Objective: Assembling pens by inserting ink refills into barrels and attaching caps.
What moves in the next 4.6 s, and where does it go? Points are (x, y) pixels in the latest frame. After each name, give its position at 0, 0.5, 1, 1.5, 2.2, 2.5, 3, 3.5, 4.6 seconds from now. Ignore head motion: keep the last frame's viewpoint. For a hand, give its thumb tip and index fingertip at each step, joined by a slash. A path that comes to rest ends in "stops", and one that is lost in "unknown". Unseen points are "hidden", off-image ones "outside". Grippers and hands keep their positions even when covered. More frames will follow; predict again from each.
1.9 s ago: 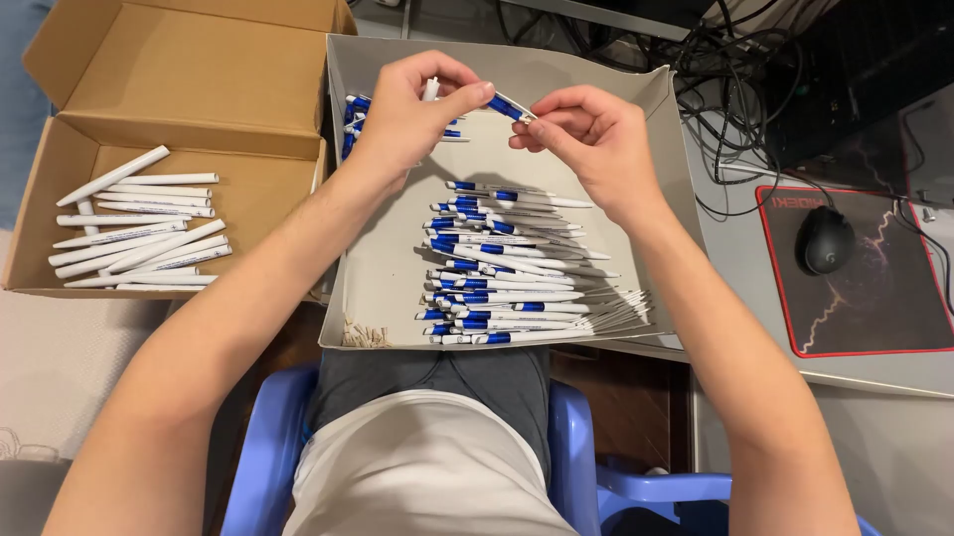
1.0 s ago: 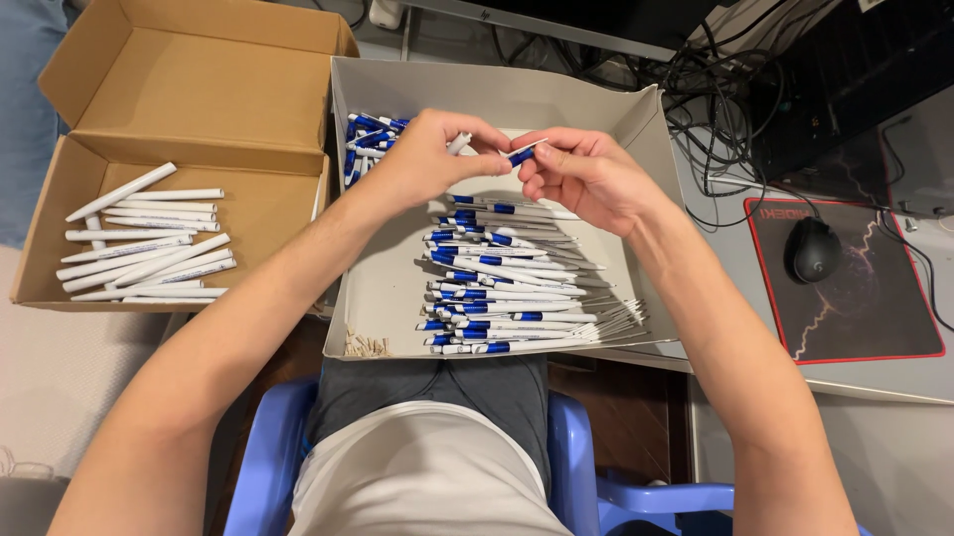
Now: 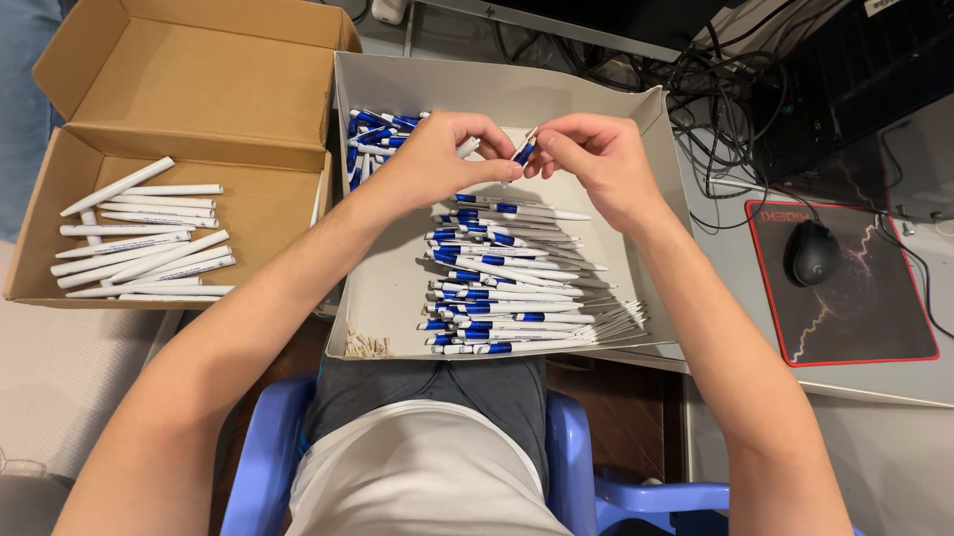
blue pen cap with white clip: (525, 149) (521, 147) (569, 133) (548, 177) (535, 195) (535, 202) (538, 204) (549, 234) (555, 223)
white pen barrel: (467, 147) (465, 146) (472, 136) (471, 176) (474, 194) (479, 200) (478, 208) (495, 232) (496, 221)
left hand: (518, 175)/(516, 160) (513, 168)/(512, 154) (476, 148)/(506, 94) (485, 178)/(495, 172) (499, 200)/(499, 195) (498, 211)/(503, 197) (503, 210)/(509, 202) (503, 234)/(508, 233) (487, 228)/(505, 216)
right hand: (539, 139)/(529, 138) (533, 146)/(524, 135) (569, 123)/(554, 110) (539, 184)/(534, 174) (519, 202)/(517, 192) (527, 203)/(525, 181) (541, 213)/(534, 197) (540, 244)/(530, 223) (562, 230)/(542, 219)

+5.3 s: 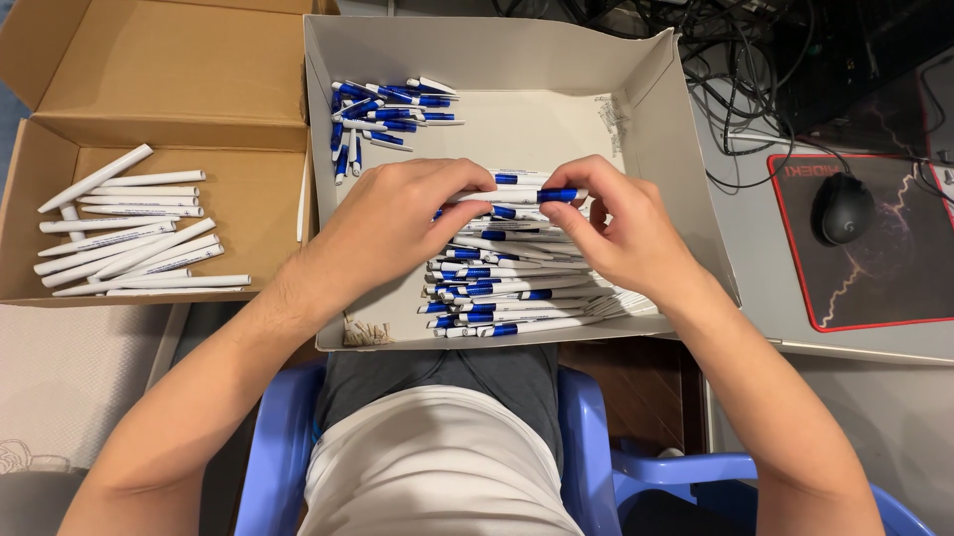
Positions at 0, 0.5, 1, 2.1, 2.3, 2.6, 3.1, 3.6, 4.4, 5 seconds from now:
blue pen cap with white clip: (558, 195) (558, 198) (553, 209) (568, 194) (572, 182) (611, 127) (553, 144) hidden hidden hidden
white pen barrel: (489, 197) (489, 199) (493, 208) (502, 212) (511, 211) (562, 200) (554, 218) hidden hidden hidden
thin white ink refill: hidden hidden hidden hidden hidden hidden hidden hidden (616, 280) (648, 267)
left hand: (481, 203)/(490, 191) (479, 206)/(486, 198) (482, 209)/(487, 203) (495, 224)/(500, 218) (498, 225)/(506, 220) (450, 168)/(468, 157) (377, 163)/(383, 165) (361, 279)/(350, 286) (385, 234)/(384, 273) (375, 269)/(392, 296)
right hand: (549, 204)/(550, 189) (552, 203)/(553, 201) (553, 199)/(552, 231) (560, 199)/(551, 195) (547, 204)/(539, 180) (599, 147)/(602, 90) (551, 161)/(529, 106) (476, 280)/(470, 263) (629, 280)/(628, 273) (688, 263)/(684, 264)

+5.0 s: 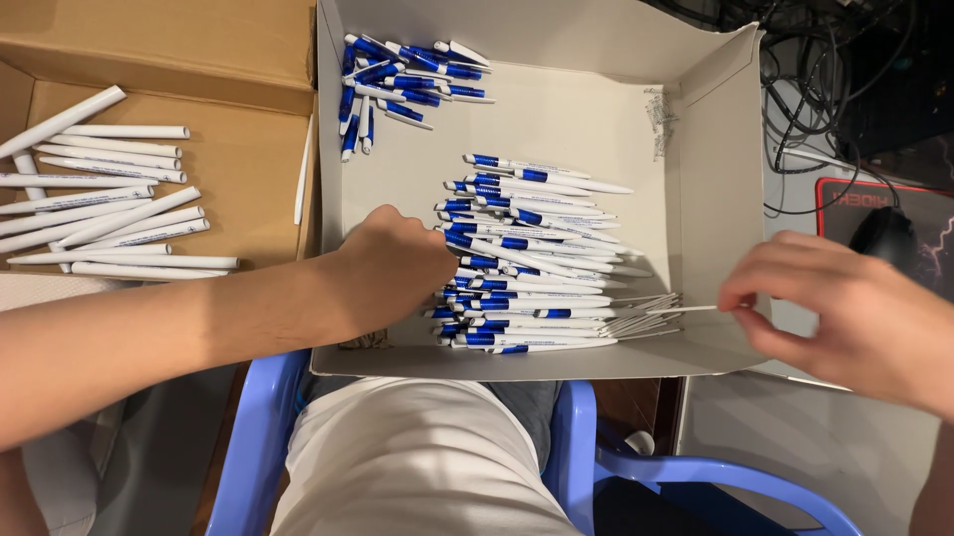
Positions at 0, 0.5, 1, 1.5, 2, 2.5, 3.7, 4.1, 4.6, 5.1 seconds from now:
white pen barrel: (115, 146) (129, 145) (141, 145) (152, 54) (498, 205) (482, 195) (426, 131) (404, 137) (436, 145) (473, 144)
thin white ink refill: (686, 310) (726, 274) (821, 200) (770, 204) (675, 213) hidden (646, 124) (656, 123) (678, 168) (643, 183)
small metal spring: hidden hidden hidden hidden hidden hidden hidden hidden (593, 158) (554, 170)
left hand: (379, 256)/(396, 292) (280, 97)/(262, 90) (175, 143)/(168, 123) (182, 41)/(168, 44) (530, 231)/(542, 208) (525, 220)/(532, 197) (460, 149)/(462, 145) (458, 152)/(458, 148) (482, 162)/(489, 156) (513, 178)/(512, 159)
right hand: (732, 315)/(728, 315) (825, 255)/(794, 252) (835, 200)/(852, 191) (785, 218)/(796, 181) (647, 205)/(627, 209) (606, 194)/(584, 193) (671, 142)/(684, 137) (669, 144)/(688, 137) (611, 153)/(601, 158) (579, 165)/(578, 181)

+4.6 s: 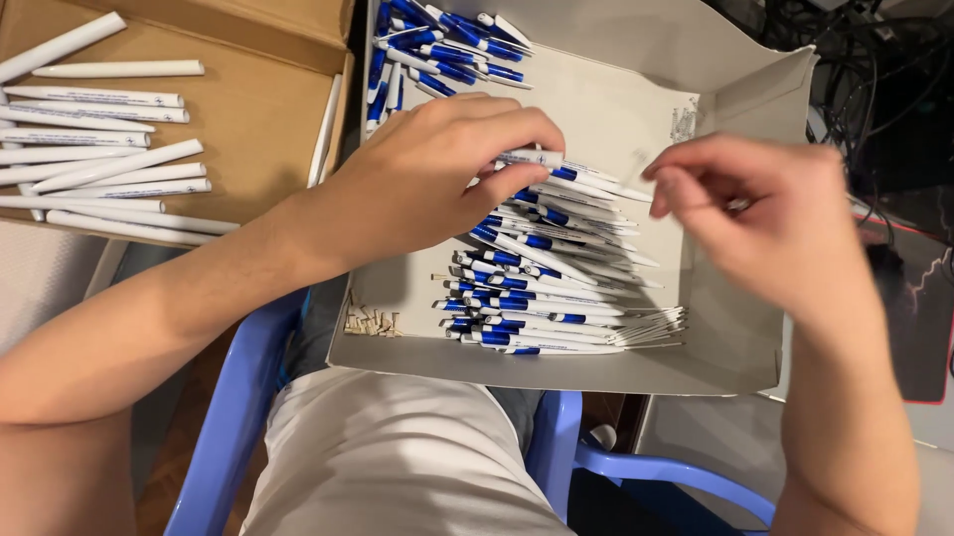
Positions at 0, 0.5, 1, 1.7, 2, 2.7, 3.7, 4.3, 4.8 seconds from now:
white pen barrel: (510, 155) (545, 159) (574, 165) (593, 184) (585, 185) (607, 194) (605, 225) (587, 162) (559, 123)
thin white ink refill: (738, 204) (701, 214) (747, 219) (732, 252) (730, 263) (764, 251) (817, 254) (804, 298) (768, 138)
small metal spring: (647, 179) (606, 186) (631, 190) (638, 211) (655, 212) (672, 206) (689, 204) (728, 201) (704, 113)
left hand: (539, 171)/(546, 165) (570, 193)/(572, 172) (601, 183)/(590, 170) (655, 213)/(616, 260) (653, 226)/(637, 241) (684, 213)/(655, 267) (668, 188)/(688, 209) (679, 178)/(639, 252) (634, 170)/(624, 163)
right hand: (669, 177)/(655, 179) (635, 186)/(629, 201) (658, 201)/(653, 235) (661, 215)/(664, 213) (655, 223)/(663, 221) (669, 216)/(683, 206) (703, 212)/(674, 249) (749, 192)/(756, 199) (712, 126)/(706, 114)

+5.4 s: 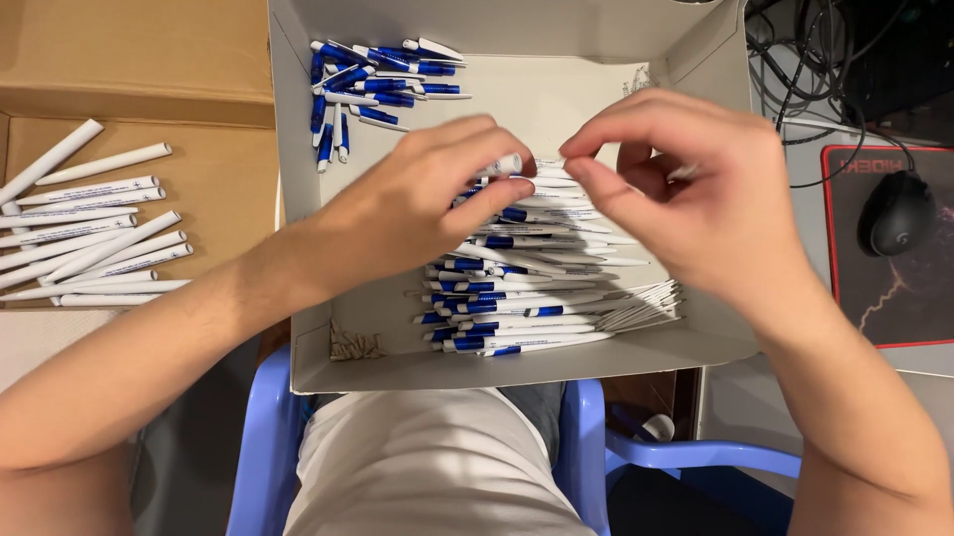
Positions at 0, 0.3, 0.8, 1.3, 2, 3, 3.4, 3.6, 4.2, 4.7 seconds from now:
white pen barrel: (492, 168) (496, 185) (492, 194) (489, 188) (438, 219) (401, 139) (422, 167) (414, 167) (347, 130) (348, 139)
thin white ink refill: (681, 174) (625, 200) (601, 220) (610, 181) (534, 195) hidden hidden hidden hidden hidden
small metal spring: (556, 158) (535, 164) hidden hidden hidden hidden hidden hidden hidden hidden
small brass-colored pen insert: hidden hidden hidden hidden hidden hidden hidden hidden (463, 123) (404, 132)
left hand: (526, 186)/(524, 184) (526, 196)/(490, 207) (524, 202)/(523, 212) (485, 207)/(536, 159) (473, 229)/(486, 208) (414, 157)/(425, 97) (430, 179)/(446, 128) (421, 178)/(438, 154) (370, 133)/(379, 68) (413, 147)/(378, 137)
right hand: (577, 158)/(574, 159) (559, 154)/(549, 166) (530, 197)/(514, 167) (611, 193)/(552, 124) (587, 200)/(579, 186) (411, 294)/(421, 289) (398, 261)/(370, 270) (381, 291)/(374, 292) (466, 130)/(472, 120) (421, 134)/(413, 126)

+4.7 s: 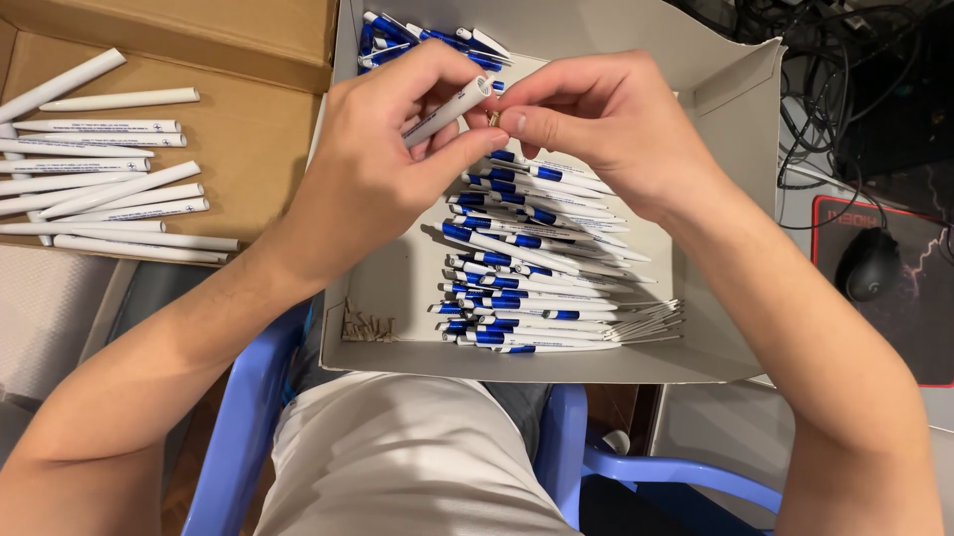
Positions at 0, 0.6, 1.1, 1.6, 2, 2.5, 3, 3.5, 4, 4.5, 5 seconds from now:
white pen barrel: (444, 115) (434, 108) (478, 113) (551, 158) (549, 173) (553, 185) (546, 181) (572, 173) (560, 180) (546, 191) (553, 180)
small brass-colored pen insert: (493, 118) (486, 106) (526, 120) (602, 171) (605, 193) (603, 204) hidden hidden hidden hidden hidden
blue pen cap with white clip: (484, 85) (494, 85) (617, 106) (621, 193) (615, 203) (615, 207) (616, 208) (638, 181) (630, 189) (626, 198) (635, 185)
left hand: (507, 133)/(475, 118) (481, 120)/(481, 111) (522, 133)/(522, 121) (603, 173)/(589, 174) (603, 192)/(592, 196) (602, 201)/(606, 206) (601, 201)/(598, 200) (580, 184)/(603, 155) (578, 190)/(592, 179) (582, 205)/(600, 189) (583, 189)/(586, 180)
right hand: (504, 123)/(493, 114) (494, 93)/(506, 93) (625, 114)/(634, 104) (614, 201)/(634, 188) (603, 212)/(628, 203) (598, 216)/(614, 205) (602, 214)/(607, 200) (627, 180)/(635, 173) (620, 185)/(622, 182) (607, 193)/(606, 185) (600, 199)/(607, 148)

